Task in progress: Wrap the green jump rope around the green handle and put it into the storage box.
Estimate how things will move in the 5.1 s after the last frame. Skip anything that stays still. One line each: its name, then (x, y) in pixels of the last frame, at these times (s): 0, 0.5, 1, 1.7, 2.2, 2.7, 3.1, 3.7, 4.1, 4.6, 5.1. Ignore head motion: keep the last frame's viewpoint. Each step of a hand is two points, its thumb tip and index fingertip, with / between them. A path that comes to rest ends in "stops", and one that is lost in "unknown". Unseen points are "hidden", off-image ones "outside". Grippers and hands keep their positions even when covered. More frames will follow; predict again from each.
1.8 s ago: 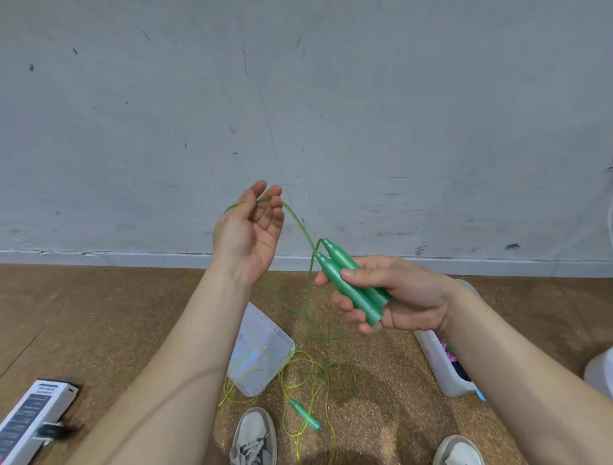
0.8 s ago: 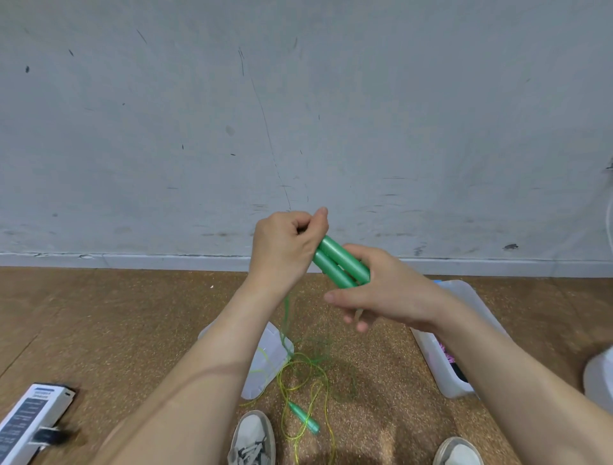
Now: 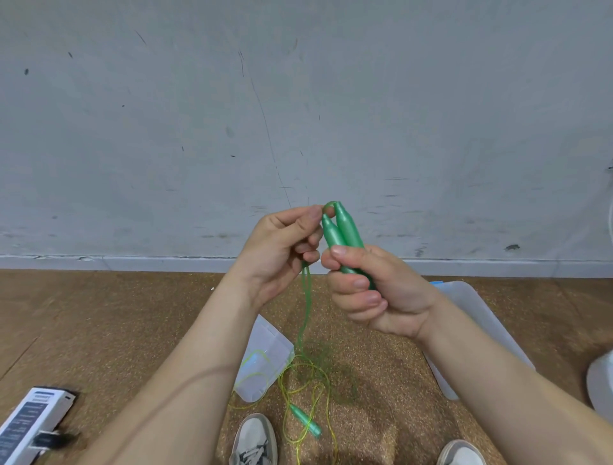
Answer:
green jump rope with green handles: (345, 242) (362, 249) (362, 281) (362, 256) (374, 245) (350, 290) (348, 278) (385, 234) (368, 287) (360, 306) (370, 248)
left hand: (323, 212)/(337, 217) (330, 264)/(338, 259) (363, 281)/(358, 274) (350, 240)/(358, 256) (362, 256)/(350, 262) (350, 260)/(343, 264) (367, 247)/(348, 268) (368, 264)/(368, 272) (365, 280)/(363, 270) (357, 277)/(361, 290) (365, 257)/(371, 266)
right hand: (328, 250)/(335, 264) (350, 270)/(354, 267) (331, 298)/(364, 302) (352, 255)/(359, 284) (366, 249)/(381, 260) (340, 300)/(354, 296) (335, 268)/(352, 302) (410, 215)/(401, 236) (364, 250)/(392, 275) (354, 246)/(379, 283) (389, 218)/(385, 250)

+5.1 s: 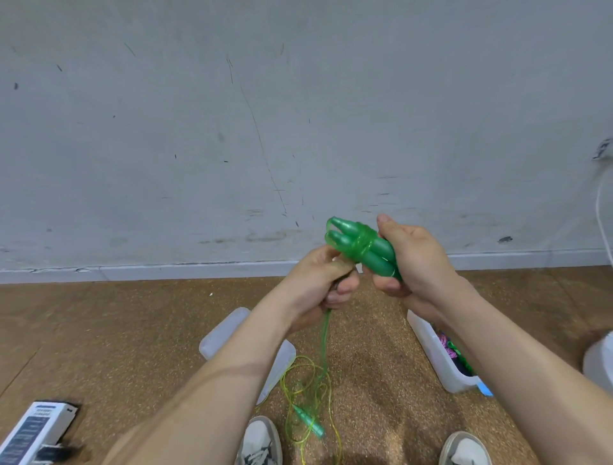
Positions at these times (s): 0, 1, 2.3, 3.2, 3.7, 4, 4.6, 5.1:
green jump rope with green handles: (362, 245) (367, 290) (361, 286) (359, 244) (360, 248) (362, 265) (348, 286) (363, 248)
left hand: (357, 255)/(363, 263) (364, 262)/(349, 281) (362, 267)/(353, 272) (356, 259)/(368, 270) (370, 266)/(357, 285) (369, 270)/(359, 271) (355, 243)/(346, 279) (364, 254)/(368, 280)
right hand: (379, 215)/(376, 246) (356, 236)/(386, 257) (345, 236)/(375, 257) (383, 211)/(381, 236) (390, 207)/(392, 233) (363, 217)/(374, 241) (353, 211)/(355, 253) (403, 197)/(388, 233)

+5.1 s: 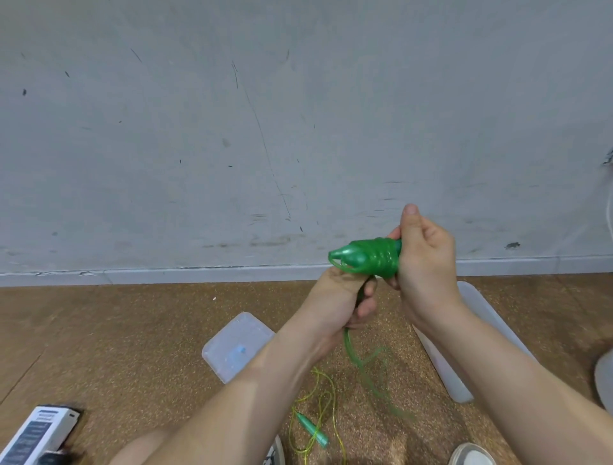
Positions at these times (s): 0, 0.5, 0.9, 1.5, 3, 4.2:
green jump rope with green handles: (370, 257) (376, 266) (357, 303) (377, 252) (363, 260) (366, 288)
left hand: (371, 263)/(375, 291) (391, 284)/(360, 291) (358, 286)/(348, 287) (354, 256)/(369, 270) (370, 262)/(355, 253) (372, 299)/(344, 294)
right hand: (411, 205)/(395, 242) (367, 218)/(396, 242) (335, 248)/(371, 267) (413, 205)/(403, 238) (361, 211)/(372, 224) (346, 261)/(358, 264)

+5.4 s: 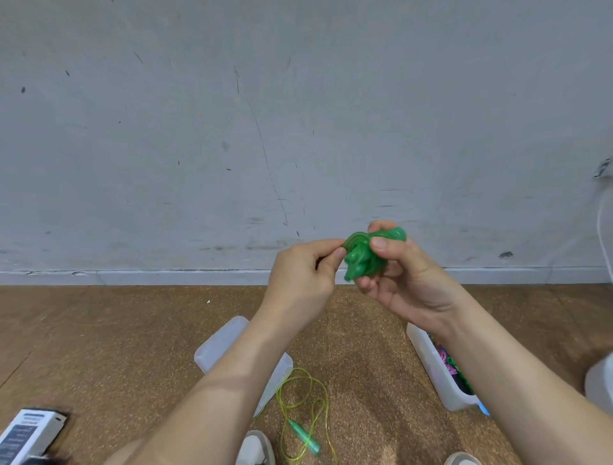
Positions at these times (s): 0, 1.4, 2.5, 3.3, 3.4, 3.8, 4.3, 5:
green jump rope with green handles: (367, 253) (381, 244) (381, 237) (374, 238) (373, 240) (370, 246) (369, 252) (368, 268)
left hand: (342, 249)/(359, 252) (372, 262)/(369, 239) (356, 243)/(359, 246) (352, 241)/(333, 240) (353, 248)/(340, 245) (350, 249)/(342, 250) (345, 266)/(351, 271) (350, 267)/(347, 269)
right hand: (365, 246)/(368, 230) (375, 224)/(368, 232) (370, 220)/(401, 231) (358, 229)/(392, 225) (357, 231)/(389, 226) (356, 235)/(383, 228) (364, 243)/(378, 225) (369, 263)/(361, 255)

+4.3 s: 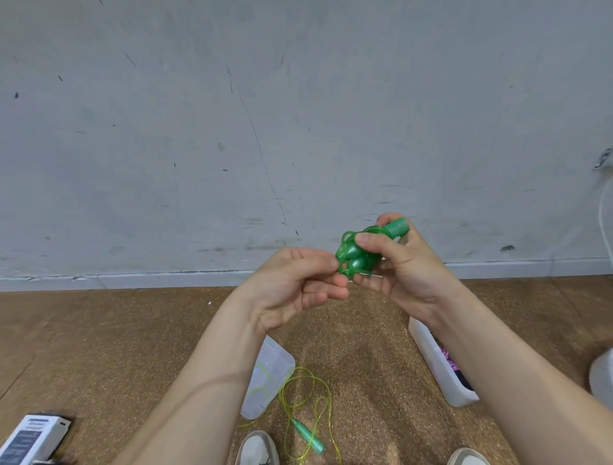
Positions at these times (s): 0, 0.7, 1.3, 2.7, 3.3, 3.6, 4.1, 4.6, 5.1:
green jump rope with green handles: (365, 250) (363, 267) (357, 265) (354, 256) (459, 258) (493, 288) (464, 350) (457, 373) (459, 385)
left hand: (341, 266)/(347, 271) (346, 267)/(343, 269) (342, 266)/(333, 265) (349, 250)/(332, 260) (462, 248)/(468, 240) (500, 283)/(496, 278) (468, 336)/(458, 322) (444, 353)/(446, 358) (451, 354)/(449, 355)
right hand: (359, 241)/(373, 222) (363, 262)/(356, 254) (356, 246)/(335, 258) (361, 242)/(340, 252) (476, 230)/(448, 262) (514, 295)/(512, 298) (468, 357)/(473, 350) (459, 372)/(462, 376) (460, 351)/(458, 356)

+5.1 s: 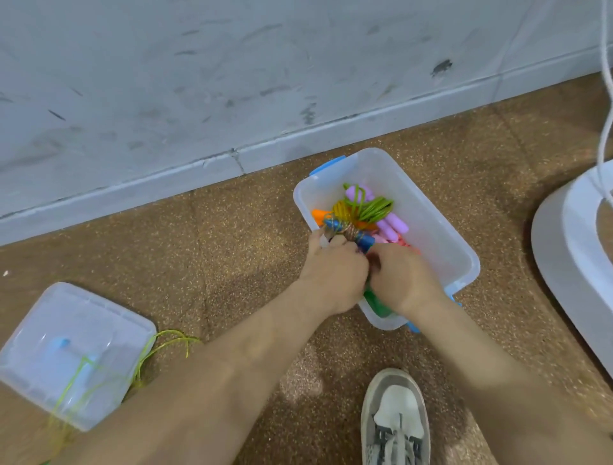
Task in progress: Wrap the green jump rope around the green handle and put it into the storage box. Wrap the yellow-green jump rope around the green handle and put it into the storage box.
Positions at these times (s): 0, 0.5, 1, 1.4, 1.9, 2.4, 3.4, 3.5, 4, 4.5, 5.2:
green jump rope with green handles: (375, 301) (378, 281) stops
yellow-green jump rope with green handles: (153, 350) (187, 400) (167, 385) outside hidden hidden hidden hidden hidden hidden outside
left hand: (358, 270)/(357, 269) (182, 379)/(192, 369) (214, 398)/(204, 395) outside unknown
right hand: (373, 260)/(370, 266) (227, 355)/(221, 344) (205, 393)/(199, 395) outside unknown

